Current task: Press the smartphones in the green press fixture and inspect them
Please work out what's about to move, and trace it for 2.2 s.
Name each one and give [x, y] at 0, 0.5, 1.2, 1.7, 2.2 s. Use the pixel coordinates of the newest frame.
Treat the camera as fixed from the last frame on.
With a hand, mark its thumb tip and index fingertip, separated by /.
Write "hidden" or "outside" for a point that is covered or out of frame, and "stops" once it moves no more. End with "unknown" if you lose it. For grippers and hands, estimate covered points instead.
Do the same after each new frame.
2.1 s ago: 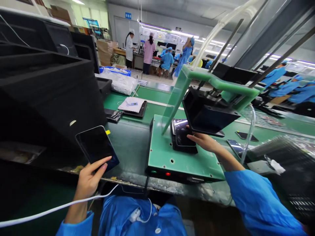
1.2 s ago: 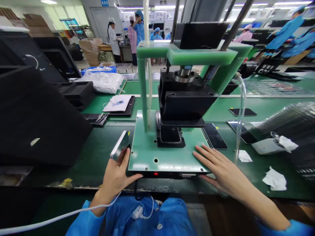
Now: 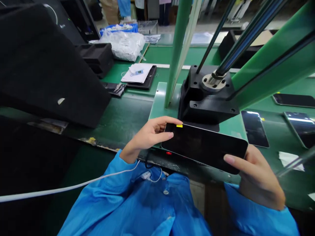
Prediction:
black smartphone with yellow tab: [204, 147] [205, 143] [210, 141] [214, 150] [215, 148]
left hand: [176, 135]/[181, 125] [173, 134]/[178, 142] [178, 161]/[203, 166] [194, 128]/[187, 131] [194, 128]/[186, 131]
right hand: [221, 155]/[214, 146] [224, 152]/[214, 147] [221, 147]/[215, 142] unknown

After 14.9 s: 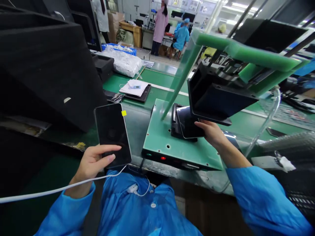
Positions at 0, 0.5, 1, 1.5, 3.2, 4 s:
black smartphone with yellow tab: [159, 134] [147, 126] [150, 127] [149, 125] [191, 149] [193, 146]
right hand: [194, 123]/[192, 121] [192, 130]/[191, 124] [190, 140]/[190, 125] [195, 134]/[190, 127] [201, 156]/[197, 152] [206, 153]/[204, 151]

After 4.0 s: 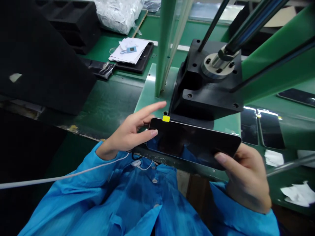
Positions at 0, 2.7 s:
left hand: [160, 133]/[170, 116] [180, 126]/[174, 126]
right hand: [215, 152]/[213, 147] [226, 146]/[218, 135]

